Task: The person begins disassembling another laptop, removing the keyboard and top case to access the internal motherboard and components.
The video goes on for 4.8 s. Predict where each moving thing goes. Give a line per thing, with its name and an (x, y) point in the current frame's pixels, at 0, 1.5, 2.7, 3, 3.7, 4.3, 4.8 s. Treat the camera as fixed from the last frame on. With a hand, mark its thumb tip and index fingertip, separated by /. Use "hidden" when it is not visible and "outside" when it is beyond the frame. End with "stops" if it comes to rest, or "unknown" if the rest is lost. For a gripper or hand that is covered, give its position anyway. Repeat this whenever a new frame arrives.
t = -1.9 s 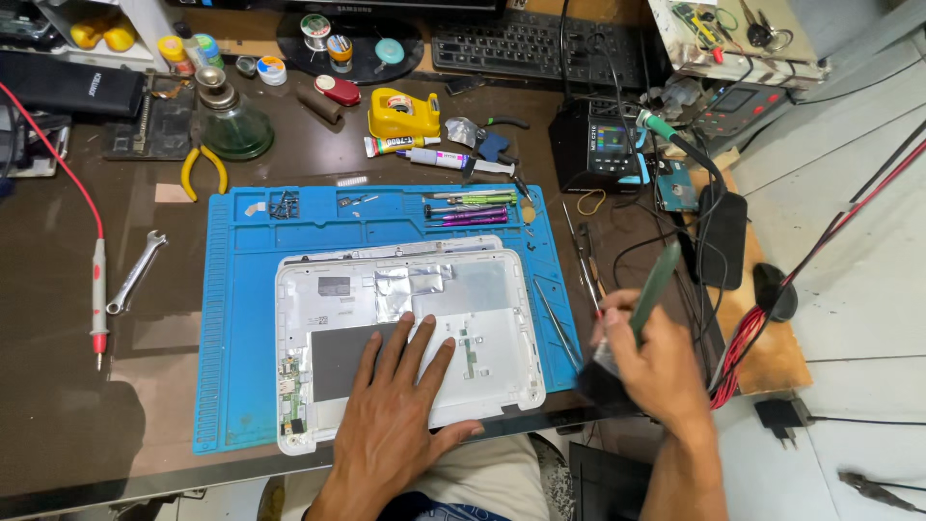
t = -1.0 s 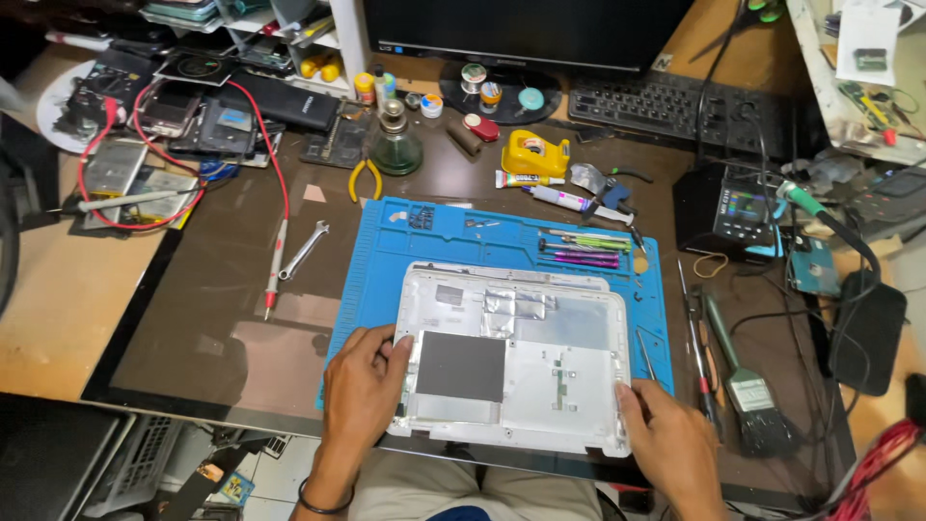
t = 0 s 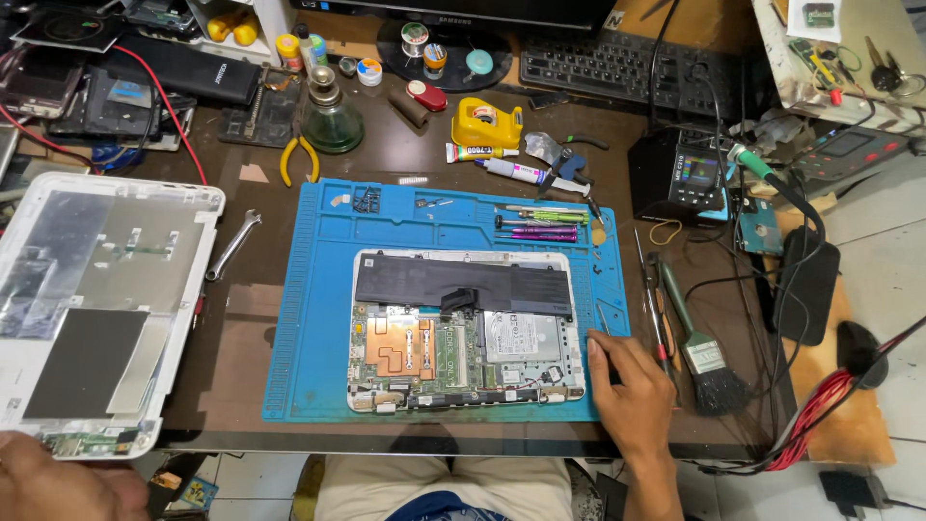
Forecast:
long black laptop battery: (463, 285) (455, 280) (455, 260) (458, 257) (469, 255) (474, 255) (485, 254)
right hand: (595, 355)/(589, 343) (565, 298)/(560, 236) (574, 283)/(601, 240) (586, 275)/(617, 225) (610, 260)/(616, 228) (618, 262)/(623, 229) (621, 263)/(631, 225)

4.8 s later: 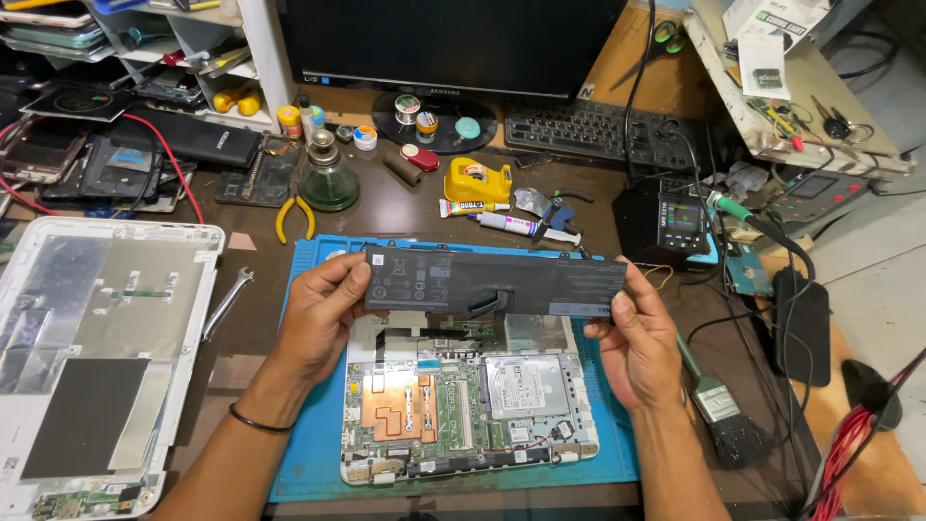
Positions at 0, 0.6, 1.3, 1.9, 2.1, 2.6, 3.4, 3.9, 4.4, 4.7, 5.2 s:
green-handled paintbrush: (709, 394) (709, 394) (768, 421) (542, 343) (694, 343) (718, 387) (762, 383) (727, 420) (720, 506) (727, 440) (621, 412)
long black laptop battery: (495, 282) (471, 299) (527, 338) (515, 326) (502, 326) (507, 327) (514, 336) (532, 356) (539, 422) (543, 410) (516, 386)
left hand: (363, 275)/(381, 264) (352, 265)/(400, 287) (421, 311)/(470, 328) (409, 306)/(459, 317) (396, 299)/(445, 311) (397, 300)/(440, 313) (401, 303)/(445, 315) (380, 300)/(451, 315) (454, 366)/(473, 308) (467, 415)/(489, 396) (465, 397)/(480, 381)
right hand: (621, 306)/(626, 268) (610, 316)/(613, 286) (776, 470)/(776, 437) (491, 342)/(515, 308) (638, 334)/(667, 314) (673, 370)/(687, 353) (711, 366)/(714, 341) (661, 415)/(676, 403) (690, 486)/(711, 457) (715, 402)/(726, 390) (606, 409)/(596, 385)

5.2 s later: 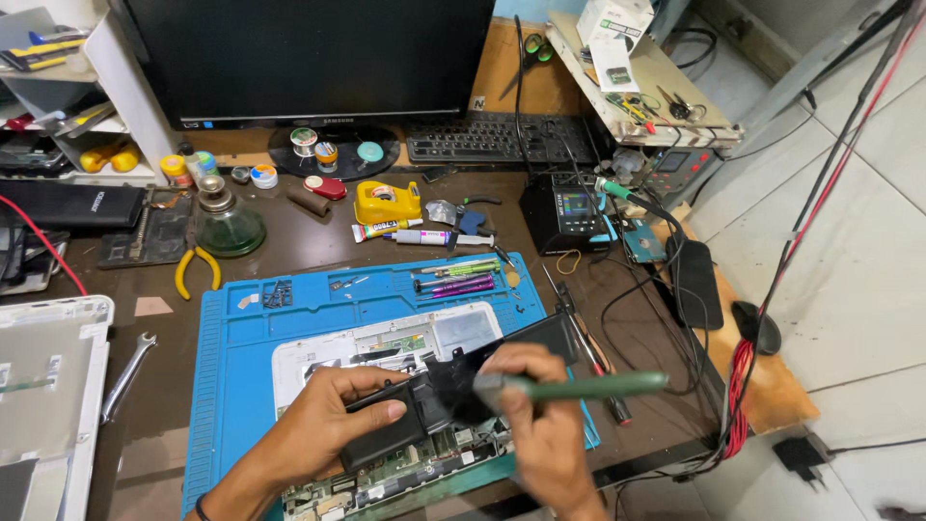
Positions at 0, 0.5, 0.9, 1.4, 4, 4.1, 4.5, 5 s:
green-handled paintbrush: (538, 391) (603, 356) (541, 329) (501, 291) (560, 371) stops
long black laptop battery: (451, 391) (468, 372) (441, 419) (380, 406) (239, 324) (248, 326) (328, 326) (244, 317)
left hand: (402, 413)/(417, 395) (394, 416)/(415, 389) (390, 412)/(405, 407) (393, 395)/(412, 400) (219, 317)/(254, 299) (223, 314)/(250, 305) (301, 320)/(342, 298) (226, 302)/(226, 300)
right hand: (524, 392)/(515, 372) (593, 341)/(594, 342) (503, 341)/(514, 361) (477, 288)/(468, 302) unknown

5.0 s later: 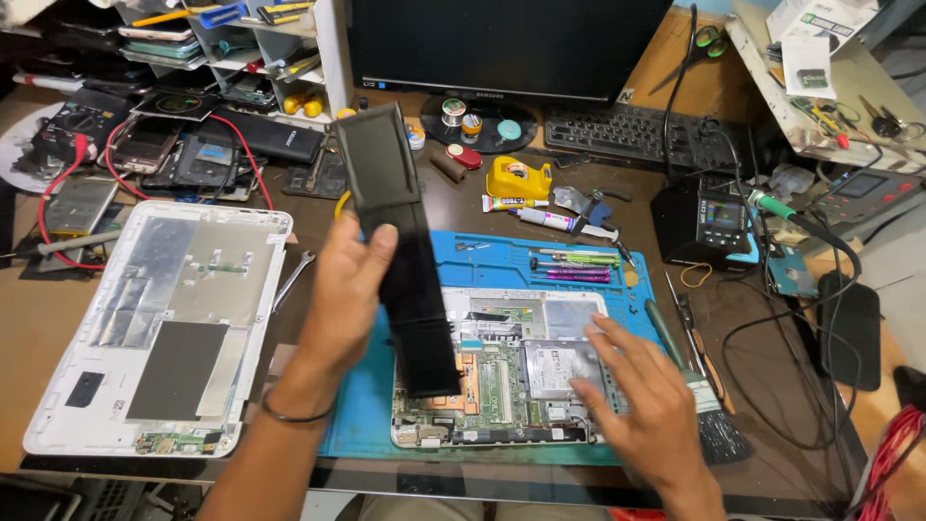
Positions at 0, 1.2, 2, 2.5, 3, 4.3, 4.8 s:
long black laptop battery: (402, 253) (328, 294) (324, 290) (322, 312) stops
left hand: (389, 238)/(387, 237) (350, 297)/(303, 248) (350, 315)/(326, 279) (503, 336)/(513, 320) (501, 348)/(507, 316) (519, 406)/(517, 333) (517, 406)/(516, 334)
right hand: (572, 393)/(588, 341) (630, 391)/(622, 395) (633, 395)/(627, 400) (599, 365)/(593, 343) (579, 414)/(565, 349) (589, 410)/(579, 361) (592, 405)/(579, 357)

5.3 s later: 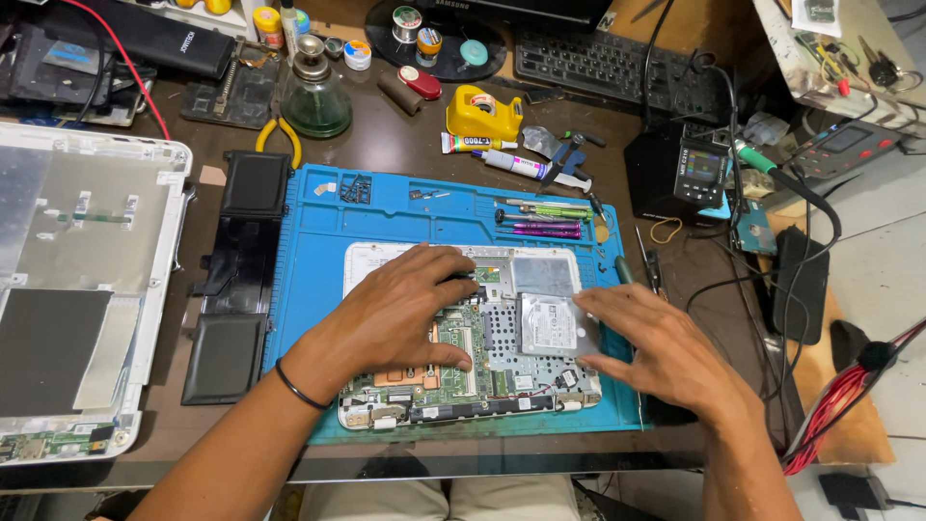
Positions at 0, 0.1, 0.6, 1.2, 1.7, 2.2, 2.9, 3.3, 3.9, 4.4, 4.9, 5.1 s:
green-handled paintbrush: (625, 274) (625, 274) (625, 274) (625, 274) (646, 329) (686, 316) (562, 339) (509, 412) (540, 411) (563, 417) (599, 353) (605, 402)
silver laptop hard drive: (558, 326) (563, 333) (614, 323) (526, 271) (500, 252) (495, 260) (503, 277) (487, 264) (492, 267) (491, 263) (496, 272) (489, 267)
left hand: (479, 378)/(476, 298) (478, 379)/(476, 298) (519, 334)/(526, 259) (502, 266)/(504, 269) (475, 244)/(483, 244) (498, 258)/(503, 226) (479, 239)/(517, 212) (440, 224)/(491, 193) (447, 229)/(503, 193) (443, 227)/(504, 197) (478, 242)/(515, 219) (479, 240)/(500, 222)
right hand: (585, 369)/(575, 315) (591, 376)/(584, 321) (673, 373)/(627, 309) (659, 337)/(663, 304) (661, 341)/(668, 327) (683, 338)/(695, 315) (543, 366)/(557, 335) (496, 417)/(476, 383) (528, 434)/(506, 402) (539, 436)/(515, 397) (583, 364)/(577, 335) (590, 421)/(567, 376)

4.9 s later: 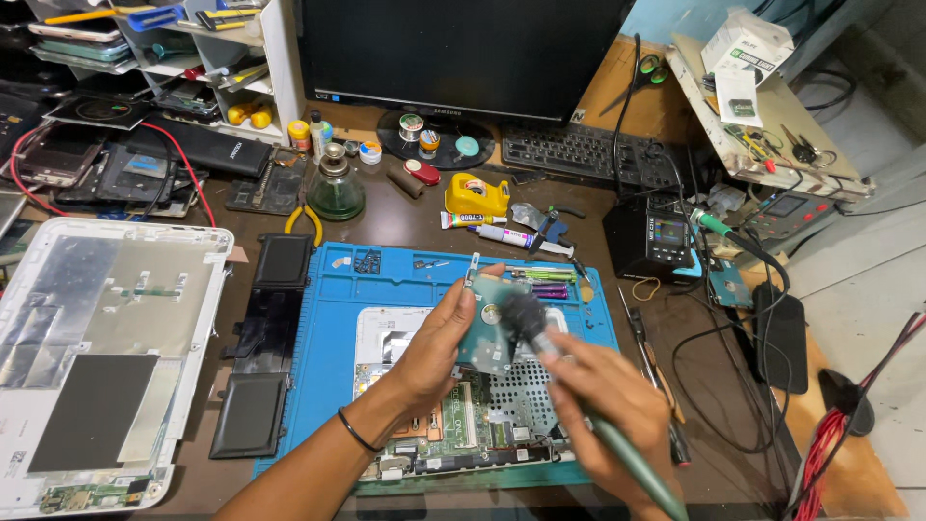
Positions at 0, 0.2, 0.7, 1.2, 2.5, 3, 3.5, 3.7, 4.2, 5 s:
green-handled paintbrush: (576, 388) (585, 432) (535, 419) (544, 396) (563, 465) (566, 446) (565, 446) (566, 447) (568, 447) (544, 413)
silver laptop hard drive: (489, 324) (483, 320) (476, 329) (472, 344) (468, 346) (470, 345) (475, 335) (476, 336) (477, 337) (483, 341)
left hand: (472, 298)/(503, 279) (473, 297)/(492, 282) (473, 310)/(525, 315) (469, 318)/(536, 309) (460, 312)/(531, 297) (458, 296)/(521, 290) (452, 290)/(511, 291) (453, 291)/(513, 291) (452, 289)/(514, 292) (471, 296)/(518, 307)
right hand: (563, 397)/(555, 371) (573, 449)/(552, 410) (534, 450)/(530, 404) (531, 416)/(527, 372) (552, 463)/(531, 430) (562, 440)/(539, 415) (557, 439)/(538, 414) (558, 439)/(538, 414) (559, 438)/(537, 414) (530, 418)/(522, 387)

